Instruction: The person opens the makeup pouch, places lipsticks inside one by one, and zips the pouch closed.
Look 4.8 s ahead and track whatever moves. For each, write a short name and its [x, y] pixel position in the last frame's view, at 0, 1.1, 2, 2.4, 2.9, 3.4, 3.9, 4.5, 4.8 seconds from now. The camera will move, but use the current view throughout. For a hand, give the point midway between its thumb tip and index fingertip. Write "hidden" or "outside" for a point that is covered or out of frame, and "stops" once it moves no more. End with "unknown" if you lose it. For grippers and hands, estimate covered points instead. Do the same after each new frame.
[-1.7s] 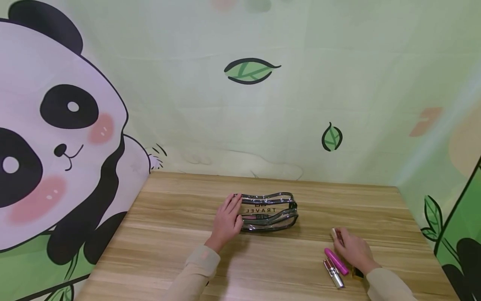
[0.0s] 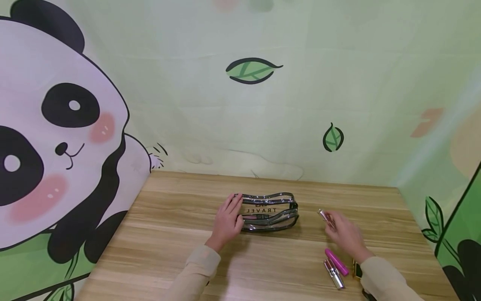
pale pink lipstick with silver cap: [326, 217] [306, 206] [284, 203] [279, 203] [274, 204] [266, 204] [262, 208] [265, 210] [265, 211]
right hand: [317, 214] [300, 205] [281, 201] [277, 202] [273, 201] [267, 202] [262, 204] stops

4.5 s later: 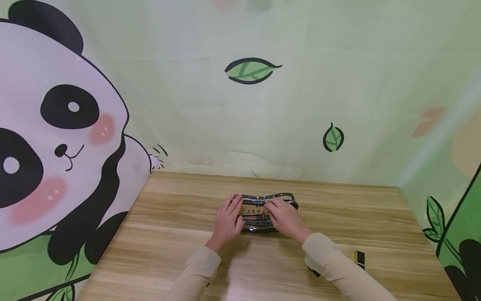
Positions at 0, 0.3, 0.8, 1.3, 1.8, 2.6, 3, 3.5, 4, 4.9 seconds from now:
right hand: [261, 206] [262, 206] [262, 208] [264, 208] [266, 207] [279, 203] [287, 204] [295, 208] [301, 214] [311, 230]

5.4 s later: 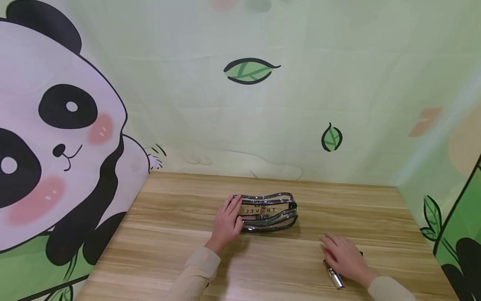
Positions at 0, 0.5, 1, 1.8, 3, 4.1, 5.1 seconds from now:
magenta lipstick tube: [334, 260] [333, 258] [335, 261] [330, 259] [325, 237] [314, 217] [293, 204]
right hand: [313, 237] [319, 245] [322, 251] [322, 250] [317, 232] [308, 214] [288, 202]

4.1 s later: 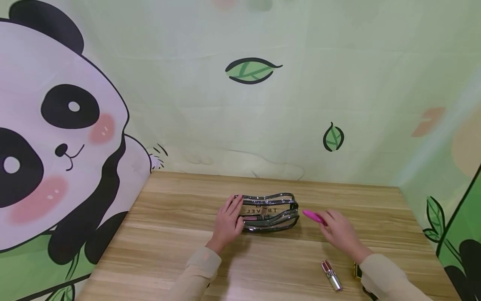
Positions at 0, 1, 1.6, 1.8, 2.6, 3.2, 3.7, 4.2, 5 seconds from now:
magenta lipstick tube: [316, 218] [294, 204] [284, 203] [281, 204] [266, 207] [261, 209] [262, 212] [266, 213] [262, 217]
right hand: [309, 214] [290, 202] [281, 201] [278, 201] [265, 203] [261, 205] [262, 207] stops

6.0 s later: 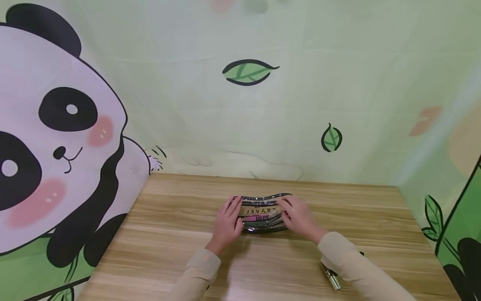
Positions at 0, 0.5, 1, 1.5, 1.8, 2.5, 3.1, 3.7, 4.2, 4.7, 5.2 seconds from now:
right hand: [274, 202] [285, 203] [297, 211] [306, 218] [308, 227] [309, 241] [311, 249] [315, 258] [317, 263] stops

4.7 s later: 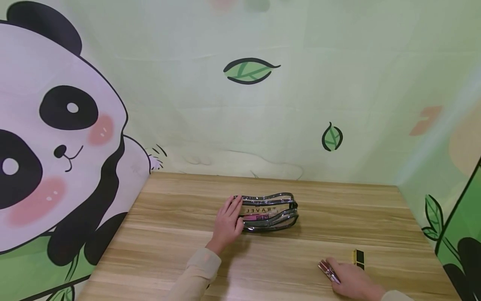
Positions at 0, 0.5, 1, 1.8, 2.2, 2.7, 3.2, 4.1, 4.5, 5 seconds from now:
red lipstick with clear cap and silver base: [329, 272] [326, 268] [323, 266] [318, 253] [317, 245] [313, 232] [305, 220] [288, 209] [280, 207] [272, 206]
right hand: [318, 264] [317, 260] [314, 257] [311, 246] [310, 239] [307, 227] [300, 216] [283, 206] [277, 204] [270, 203]

